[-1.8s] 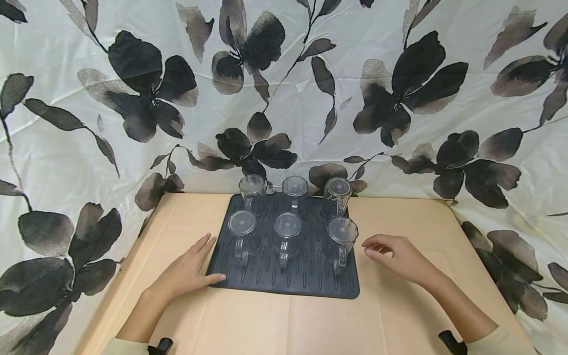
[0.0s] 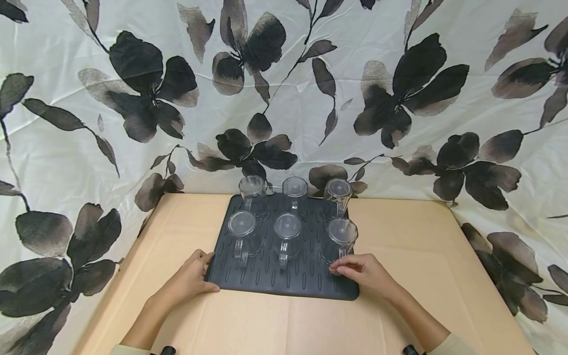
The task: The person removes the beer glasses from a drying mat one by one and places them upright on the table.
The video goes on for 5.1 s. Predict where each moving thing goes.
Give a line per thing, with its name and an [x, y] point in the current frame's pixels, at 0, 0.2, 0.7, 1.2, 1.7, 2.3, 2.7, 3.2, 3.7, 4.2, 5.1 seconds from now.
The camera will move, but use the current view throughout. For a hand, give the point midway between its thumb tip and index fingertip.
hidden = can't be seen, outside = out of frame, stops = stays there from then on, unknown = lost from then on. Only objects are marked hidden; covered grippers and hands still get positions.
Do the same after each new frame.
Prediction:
clear glass beer mug: [339, 242] [338, 241] [336, 237] [342, 231] [355, 213] [369, 193] [376, 185] [379, 171] [379, 168] [368, 174] [353, 176]
left hand: [213, 274] [214, 274] [215, 274] [215, 274] [214, 274] [211, 256] [205, 229] [224, 199] [260, 184] [298, 177] [329, 178]
right hand: [334, 272] [334, 271] [335, 269] [340, 262] [353, 246] [367, 227] [374, 219] [377, 208] [375, 206] [365, 206] [353, 206]

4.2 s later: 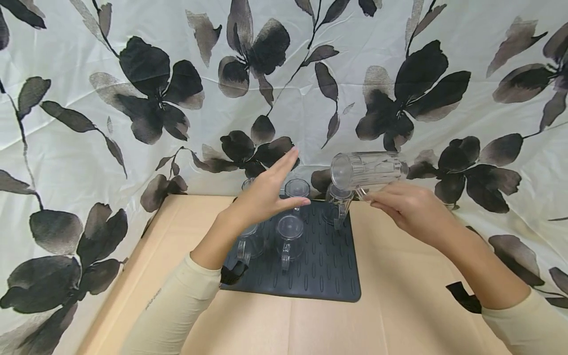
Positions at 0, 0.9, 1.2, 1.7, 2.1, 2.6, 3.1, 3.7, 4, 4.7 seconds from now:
clear glass beer mug: [369, 172] [355, 174] [350, 173] [344, 166] [341, 158] [342, 156] [342, 163] [347, 157] [361, 150] [389, 154]
left hand: [302, 175] [332, 176] [330, 176] [326, 171] [319, 166] [319, 168] [320, 177] [326, 171] [322, 165] [283, 165]
right hand: [367, 203] [355, 204] [352, 203] [354, 198] [376, 187] [368, 180] [362, 188] [369, 182] [380, 177] [406, 178]

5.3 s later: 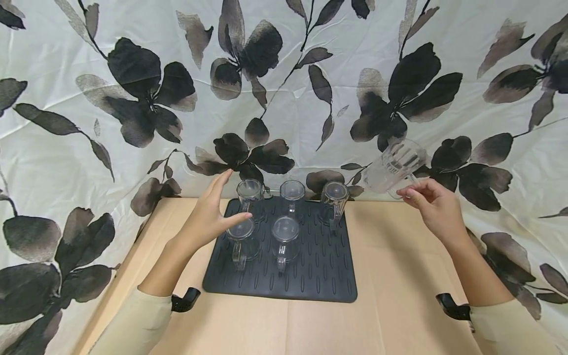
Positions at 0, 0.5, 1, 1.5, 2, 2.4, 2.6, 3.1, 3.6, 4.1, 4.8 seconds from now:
clear glass beer mug: [395, 167] [391, 172] [387, 180] [379, 189] [374, 194] stops
left hand: [238, 192] [225, 219] [221, 255] [217, 271] stops
right hand: [407, 191] [402, 195] [396, 200] [383, 206] [378, 212] [374, 213] [373, 214] [372, 214] [369, 214] [371, 211] [384, 213]

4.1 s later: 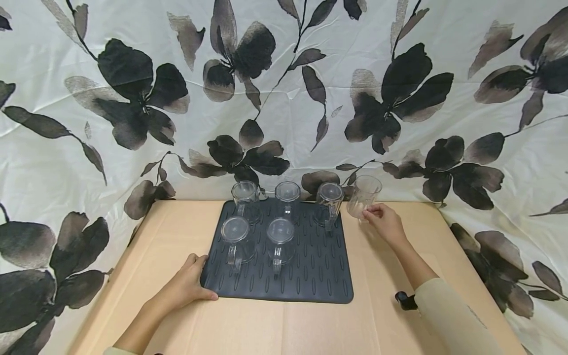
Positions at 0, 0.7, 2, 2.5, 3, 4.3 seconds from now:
right hand: [366, 212] [379, 213] [304, 249] [285, 263] [271, 270] [277, 263]

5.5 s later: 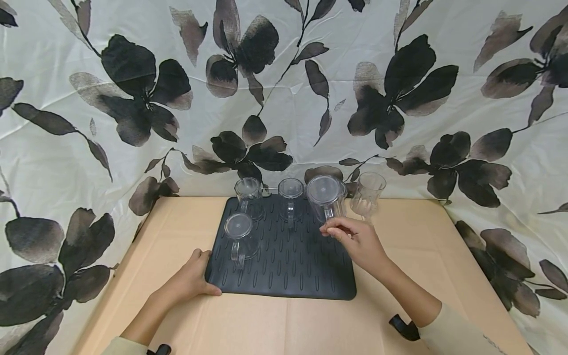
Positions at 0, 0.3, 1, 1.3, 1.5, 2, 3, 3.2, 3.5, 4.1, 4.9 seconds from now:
clear glass beer mug: [327, 200] [341, 187] [358, 175] [363, 172] [363, 168] [365, 163] [354, 170] [351, 171] [348, 170] [341, 168] [343, 164]
left hand: [214, 273] [215, 269] [220, 225] [236, 204] [250, 191] [291, 170] [332, 173] [330, 174] [326, 173] [318, 170] [321, 176]
right hand: [324, 232] [339, 221] [356, 211] [358, 206] [358, 204] [358, 200] [349, 206] [348, 208] [346, 207] [379, 188] [360, 190]

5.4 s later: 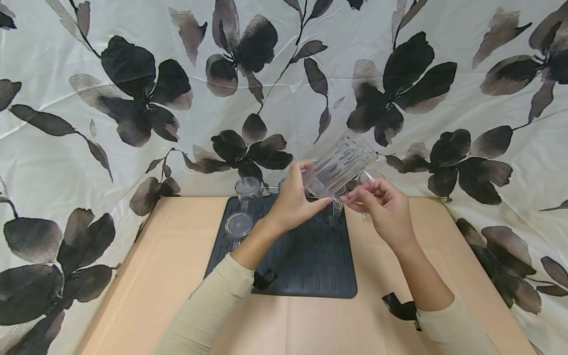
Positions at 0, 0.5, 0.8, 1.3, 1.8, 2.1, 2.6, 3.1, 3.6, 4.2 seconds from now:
clear glass beer mug: [340, 166] [358, 159] [376, 158] [404, 158] [415, 164] [415, 170] [410, 180] [404, 191] [401, 194] [399, 194]
left hand: [320, 181] [316, 174] [301, 173] [270, 177] [238, 187] [228, 203] [219, 225] [214, 254] [216, 266] [214, 272]
right hand: [357, 194] [375, 187] [392, 186] [417, 184] [426, 188] [425, 193] [417, 200] [410, 208] [407, 211] [405, 213]

